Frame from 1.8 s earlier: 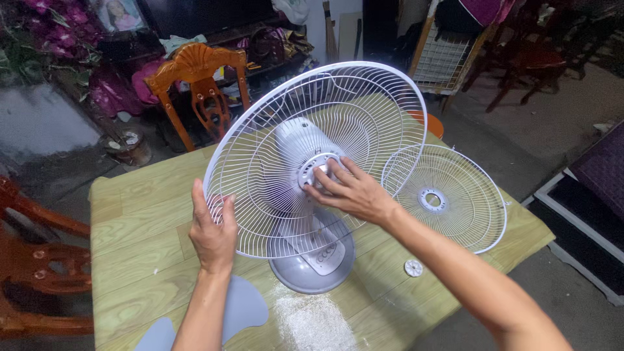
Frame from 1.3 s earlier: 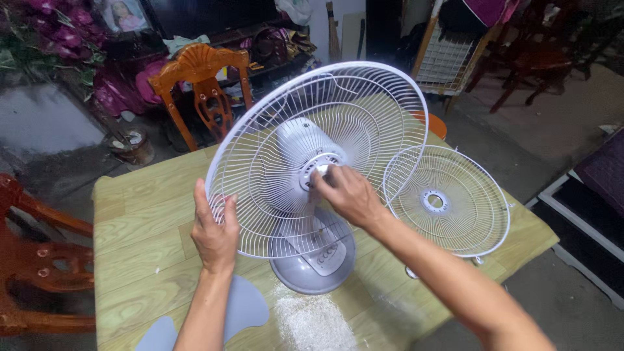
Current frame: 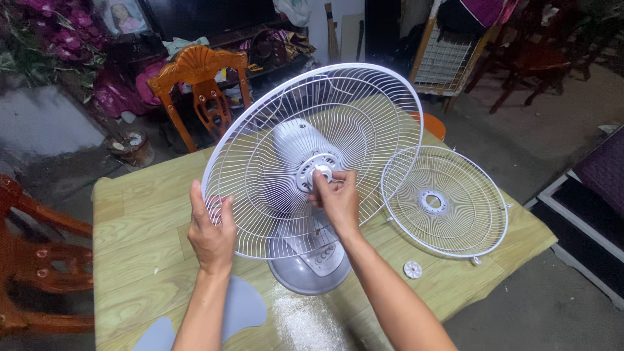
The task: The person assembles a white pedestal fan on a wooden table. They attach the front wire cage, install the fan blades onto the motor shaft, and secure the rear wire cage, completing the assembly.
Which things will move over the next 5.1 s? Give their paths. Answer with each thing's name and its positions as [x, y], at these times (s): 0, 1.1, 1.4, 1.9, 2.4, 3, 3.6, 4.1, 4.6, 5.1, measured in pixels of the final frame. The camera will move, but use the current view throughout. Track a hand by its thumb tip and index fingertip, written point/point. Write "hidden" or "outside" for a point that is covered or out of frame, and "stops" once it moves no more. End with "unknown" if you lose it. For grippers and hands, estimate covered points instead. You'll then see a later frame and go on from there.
left hand: [230, 201]/[193, 186] [232, 201]/[196, 186] [232, 201]/[196, 184] [234, 200]/[198, 184] [233, 201]/[197, 182] [231, 200]/[196, 182] [232, 200]/[197, 182] [232, 200]/[197, 183] [234, 201]/[199, 185] [237, 214]/[188, 195]
right hand: [314, 173]/[330, 174] [330, 170]/[322, 184] [337, 174]/[345, 173] [319, 192]/[310, 175] [335, 176]/[333, 184] [328, 197]/[301, 184] [315, 182]/[331, 169] [326, 192]/[305, 180] stops

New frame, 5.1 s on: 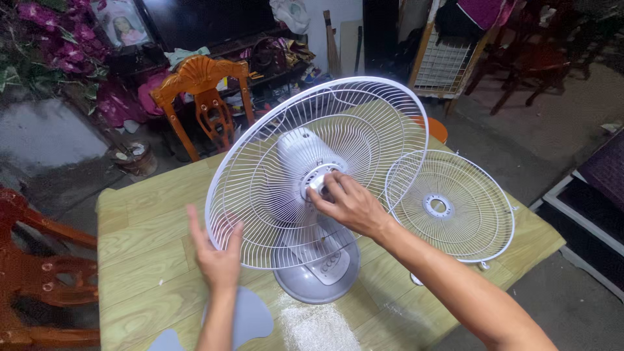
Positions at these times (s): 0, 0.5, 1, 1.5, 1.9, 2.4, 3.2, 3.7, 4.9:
left hand: [240, 226]/[190, 208] [241, 227]/[212, 225] [243, 227]/[201, 227] stops
right hand: [327, 199]/[308, 188] [314, 201]/[328, 176] [325, 209]/[325, 183] [316, 195]/[330, 176] [316, 189]/[339, 176] [317, 195]/[342, 176] [334, 187]/[322, 185] [323, 199]/[324, 182] [316, 200]/[326, 179]

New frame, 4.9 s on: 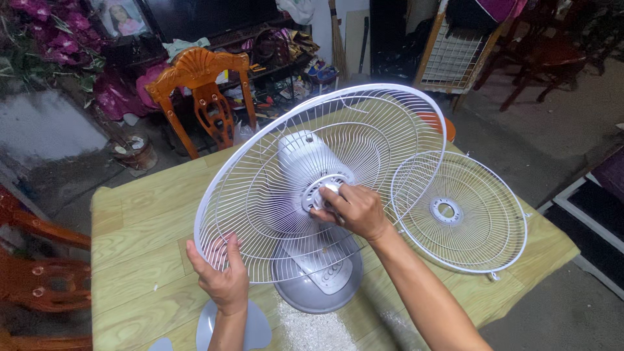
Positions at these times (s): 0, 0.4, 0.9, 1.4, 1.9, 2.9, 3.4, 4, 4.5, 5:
grey three-blade fan propeller: [210, 334] [210, 334] [210, 334] [210, 334] [210, 334] [210, 334] [210, 334] [210, 334] outside outside
left hand: [234, 240]/[189, 242] [235, 241]/[189, 243] [234, 241]/[189, 242] [225, 216]/[185, 207] [230, 203]/[206, 190] [224, 202]/[198, 193] [218, 217]/[182, 206] outside/[142, 348] outside outside
right hand: [312, 211]/[323, 189] [314, 212]/[325, 189] [313, 212]/[327, 188] [348, 191]/[317, 208] [345, 199]/[321, 194] [340, 194]/[325, 189] [335, 220]/[339, 195] [241, 327]/[242, 319] outside/[215, 350] outside/[210, 350]

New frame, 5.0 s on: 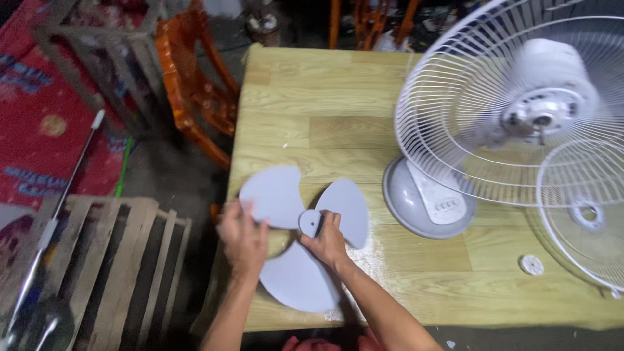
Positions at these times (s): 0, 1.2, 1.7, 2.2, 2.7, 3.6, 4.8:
white fan with rear wire cage: [538, 100] [538, 100] [538, 100] [563, 115] [564, 113] [580, 119] [574, 118]
grey three-blade fan propeller: [311, 223] [494, 235] [496, 208] [547, 239] [560, 234] [577, 226] [558, 228]
left hand: [266, 221]/[252, 201] [533, 275]/[546, 262] [506, 132]/[534, 108] [524, 65]/[557, 16] [522, 74]/[558, 27] [513, 103]/[548, 53] [508, 101]/[545, 56]
right hand: [300, 234]/[322, 211] [568, 275]/[526, 252] [554, 227]/[519, 203] [585, 246]/[577, 219] [575, 217]/[614, 211] [585, 198]/outside [575, 192]/[615, 191]

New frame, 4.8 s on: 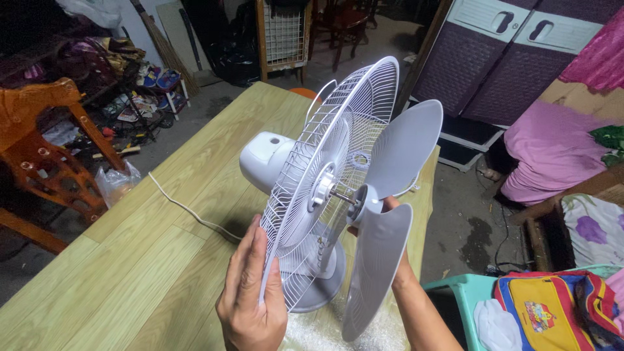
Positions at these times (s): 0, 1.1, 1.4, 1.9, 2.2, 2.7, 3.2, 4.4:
white fan with rear wire cage: [307, 178] [307, 178] [306, 181] [304, 192] [304, 194] stops
left hand: [273, 257]/[260, 228] [273, 259]/[265, 225] [269, 261]/[262, 228] [268, 263]/[259, 230] [278, 263]/[265, 231] [296, 263]/[276, 232] [298, 276]/[278, 231] [295, 266]/[282, 230]
right hand: [358, 217]/[366, 190] [375, 210]/[371, 195] [382, 203]/[377, 193] [379, 208]/[376, 191] [379, 207]/[377, 191] [383, 207]/[380, 191] [391, 205]/[385, 192] [375, 209]/[380, 186]

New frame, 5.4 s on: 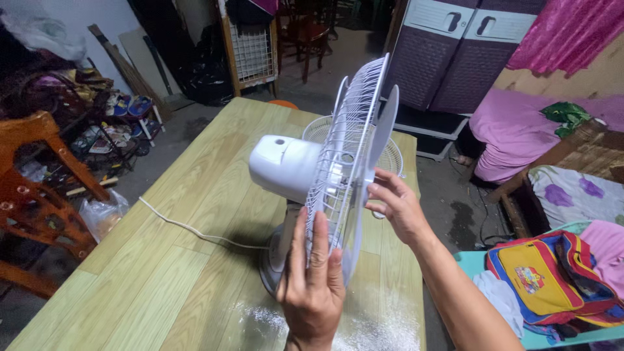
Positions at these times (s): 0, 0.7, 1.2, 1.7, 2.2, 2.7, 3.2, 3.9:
white fan with rear wire cage: [324, 175] [314, 181] [315, 187] [309, 192] [313, 184] [304, 180] [309, 183] [318, 175]
grey three-blade fan propeller: [365, 183] [390, 169] [371, 191] [362, 190] [366, 183] [365, 165] [364, 174] [333, 179]
left hand: [336, 246]/[320, 215] [332, 262]/[315, 218] [306, 259]/[301, 219] [299, 263]/[294, 228] [315, 261]/[307, 220] [319, 258]/[305, 217] [318, 259]/[308, 218] [311, 254]/[277, 229]
right hand: [376, 187]/[370, 172] [387, 182]/[377, 179] [370, 211]/[379, 166] [361, 213]/[368, 169] [355, 204]/[363, 166] [358, 191]/[370, 166] [363, 184]/[369, 168] [350, 202]/[354, 165]

